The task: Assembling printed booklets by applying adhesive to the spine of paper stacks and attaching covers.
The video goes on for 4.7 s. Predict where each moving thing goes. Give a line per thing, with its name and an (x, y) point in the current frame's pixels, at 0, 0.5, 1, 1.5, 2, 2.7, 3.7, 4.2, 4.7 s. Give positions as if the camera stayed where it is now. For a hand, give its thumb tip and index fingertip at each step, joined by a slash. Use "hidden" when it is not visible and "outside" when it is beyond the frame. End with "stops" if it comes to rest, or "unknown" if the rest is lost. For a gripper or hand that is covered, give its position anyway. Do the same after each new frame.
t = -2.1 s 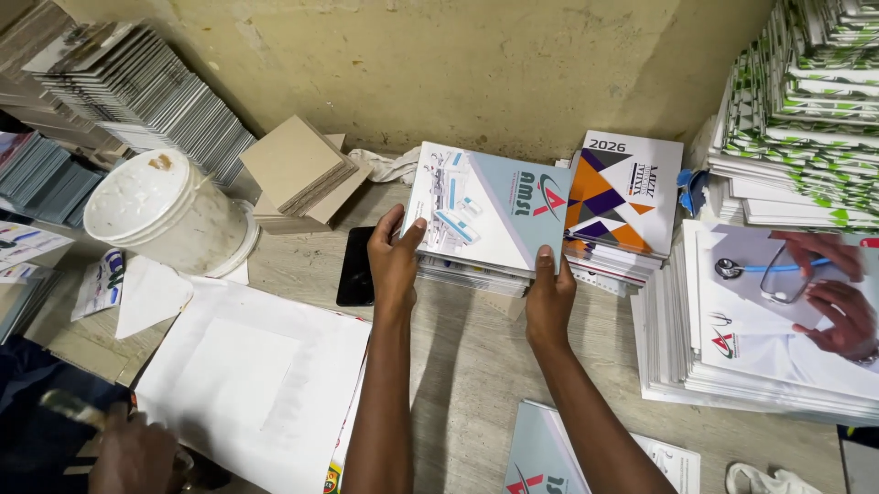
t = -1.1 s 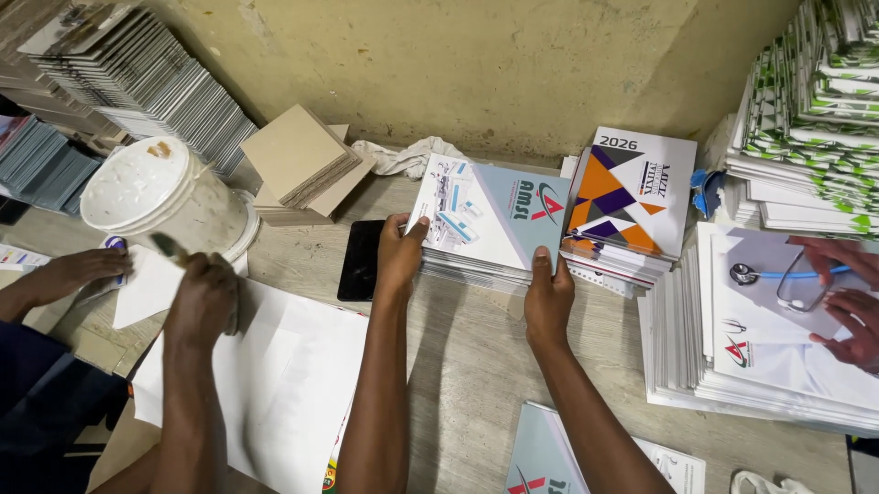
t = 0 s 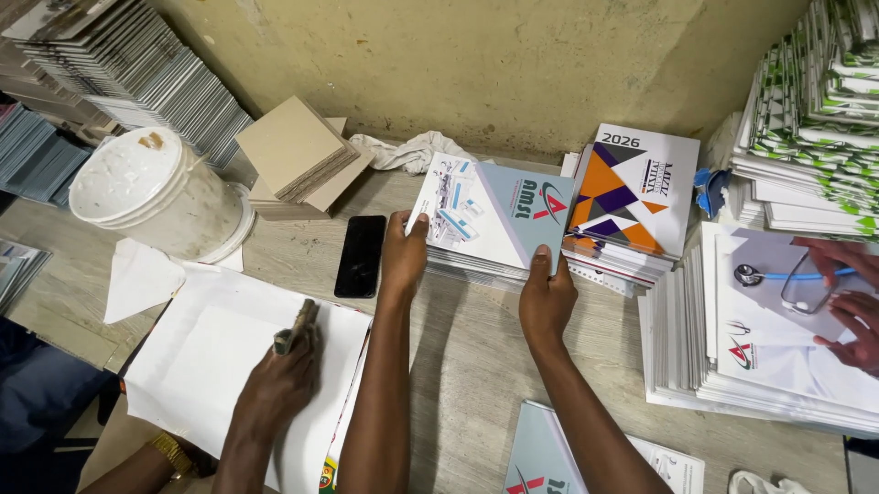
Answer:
stack of grey-and-white AMSL booklets: (492, 217) (490, 217) (489, 217) (490, 218) (449, 229) (501, 348) (488, 371) (513, 343) (502, 340)
left hand: (424, 215)/(419, 212) (422, 217)/(417, 213) (422, 223)/(418, 218) (420, 230)/(422, 224) (391, 250)/(378, 219) (470, 400)/(418, 324) (482, 402)/(447, 342) (520, 355)/(542, 317) (505, 364)/(526, 321)
right hand: (544, 250)/(544, 248) (538, 245)/(550, 238) (527, 243)/(551, 221) (523, 251)/(542, 230) (532, 285)/(538, 228) (558, 391)/(561, 345) (532, 391)/(519, 341) (517, 384)/(534, 345) (523, 384)/(538, 340)

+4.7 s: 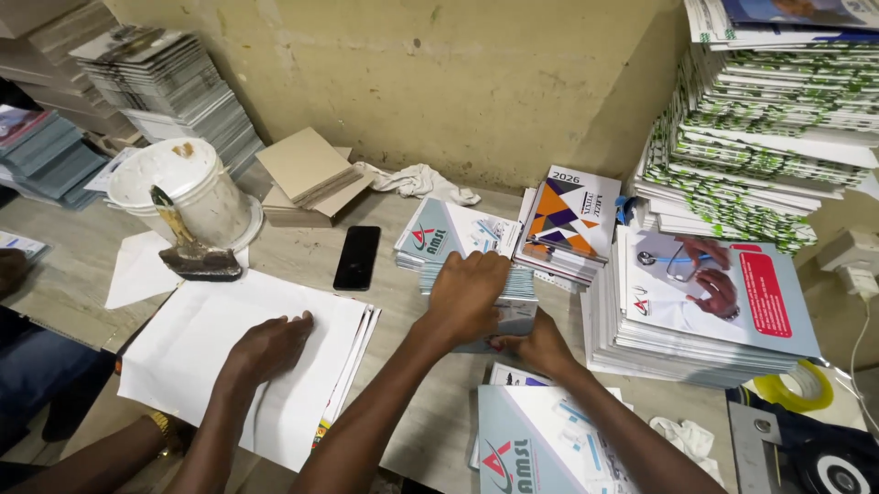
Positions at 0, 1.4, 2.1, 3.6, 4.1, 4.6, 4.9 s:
stack of grey-and-white AMSL booklets: (481, 302) (464, 321) (468, 318) outside outside outside (586, 453)
left hand: (484, 308)/(500, 275) (451, 342)/(425, 318) (468, 341)/(443, 318) (141, 383)/(155, 342) (174, 351)/(173, 344) (281, 345)/(313, 337) (524, 412)/(520, 388)
right hand: (494, 346)/(506, 313) (483, 334)/(493, 289) (481, 332)/(486, 289) unknown

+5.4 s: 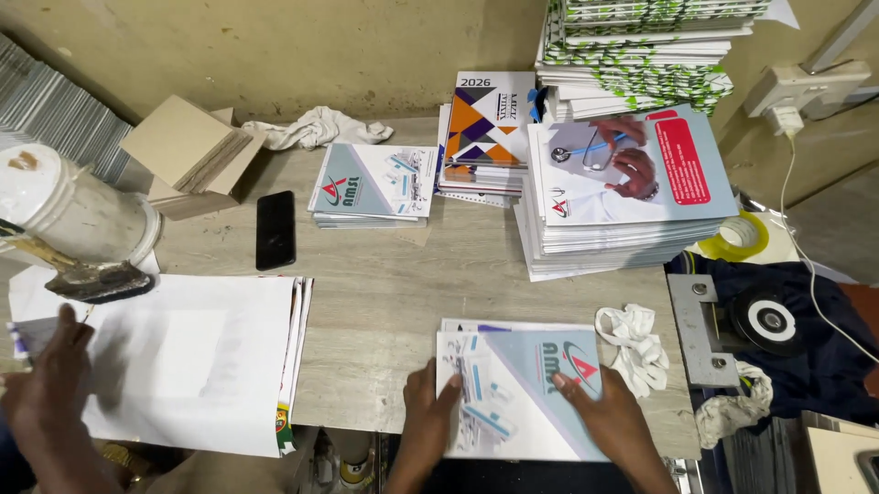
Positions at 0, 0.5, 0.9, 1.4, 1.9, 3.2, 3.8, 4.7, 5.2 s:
stack of grey-and-white AMSL booklets: (522, 392) (529, 456) (543, 482) (524, 363) (532, 363) (520, 349) (501, 348) (506, 359) (534, 349)
white booklet with product pictures: (505, 327) (508, 373) (517, 409) hidden hidden hidden hidden hidden hidden
left hand: (455, 375)/(458, 360) (458, 441)/(445, 419) outside/(465, 448) (474, 410)/(450, 338) (483, 418)/(453, 322) (507, 386)/(493, 314) (484, 395)/(463, 305) (512, 403)/(505, 326) (495, 392)/(465, 322)
right hand: (558, 372)/(576, 366) (573, 446)/(589, 433) (615, 467)/(617, 483) (572, 406)/(607, 326) (566, 403)/(575, 342) (526, 391)/(524, 312) (521, 398)/(550, 319) (521, 396)/(544, 318) (506, 391)/(485, 329)

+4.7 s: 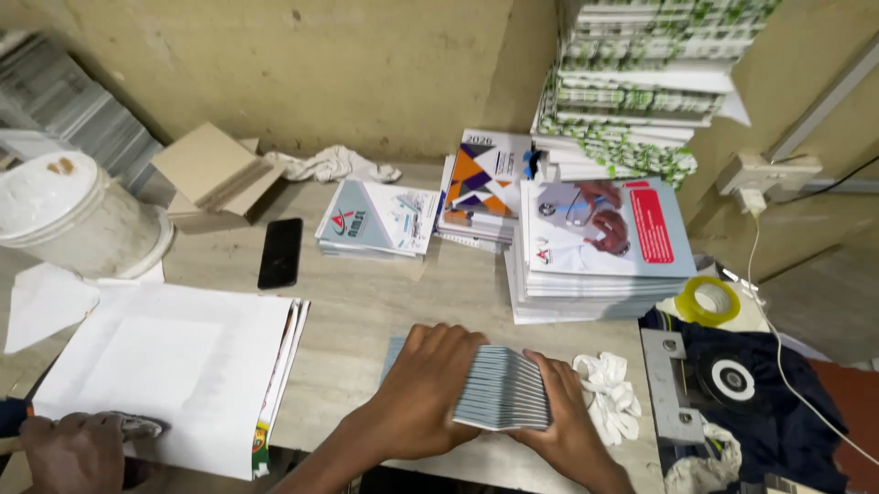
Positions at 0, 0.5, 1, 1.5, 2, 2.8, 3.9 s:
stack of grey-and-white AMSL booklets: (488, 386) (514, 381) (511, 383) (525, 387) (518, 389) (534, 385) (522, 384)
left hand: (490, 424)/(489, 351) (475, 419)/(453, 352) (476, 417)/(454, 355) (479, 422)/(454, 359) (476, 423)/(453, 361) (501, 432)/(473, 373) (469, 395)/(481, 352)
right hand: (499, 426)/(525, 354) (486, 421)/(471, 358) (553, 433)/(557, 334) (575, 434)/(584, 339) (564, 426)/(575, 364) (560, 431)/(562, 339) (541, 423)/(565, 358)

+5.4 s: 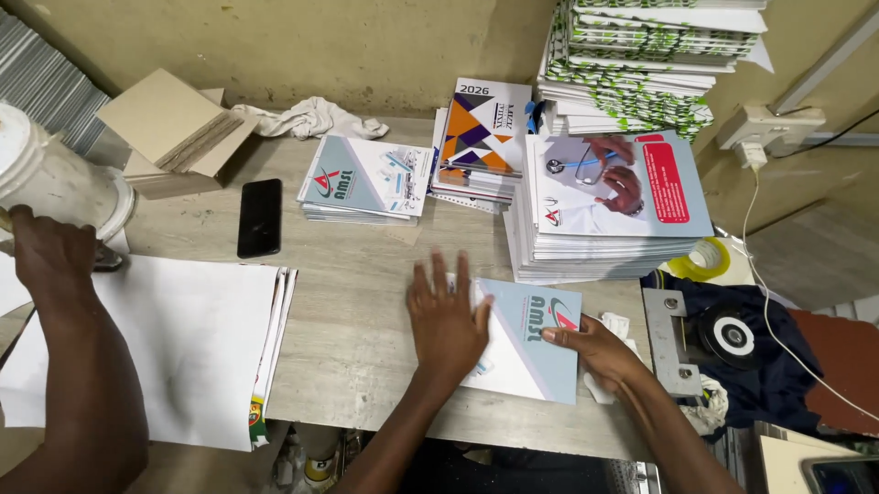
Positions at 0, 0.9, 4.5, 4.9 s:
stack of grey-and-white AMSL booklets: (511, 339) (509, 313) (496, 344) (496, 344)
stack of grey-and-white AMSL booklets: (365, 178) (365, 178) (363, 425) (383, 450)
left hand: (485, 298)/(454, 261) (506, 294)/(484, 268) (287, 464)/(279, 428) (310, 485)/(281, 429)
right hand: (542, 334)/(540, 327) (615, 318)/(612, 345) (449, 468)/(455, 372) (429, 490)/(449, 428)

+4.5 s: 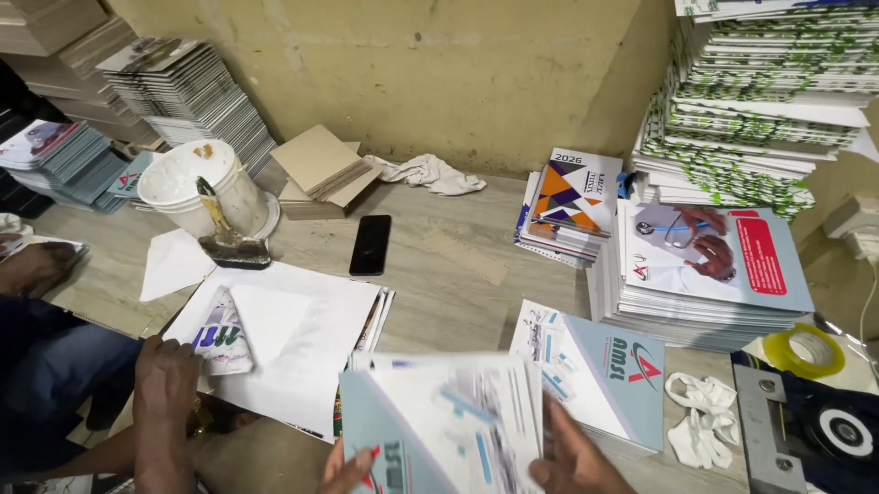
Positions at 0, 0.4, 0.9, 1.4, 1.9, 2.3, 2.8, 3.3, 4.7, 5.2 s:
stack of grey-and-white AMSL booklets: (442, 428) (456, 458) (460, 406) (453, 415) (443, 400) (439, 387) (445, 382) (445, 378) (469, 416) (476, 402)
left hand: (371, 451)/(365, 420) (390, 473)/(366, 422) (406, 363)/(412, 333) (406, 347)/(421, 350) (409, 342)/(423, 347) (496, 407)/(479, 400) (512, 412)/(489, 400) (515, 412)/(496, 408) (397, 365)/(419, 366) (463, 427)/(438, 375)
right hand: (527, 471)/(534, 394) outside/(521, 451) (481, 466)/(514, 439) (469, 470)/(509, 422) (458, 463)/(486, 420) (474, 449)/(480, 441) (481, 449)/(492, 441) (484, 447)/(493, 432) (502, 459)/(531, 413) (468, 443)/(483, 381)

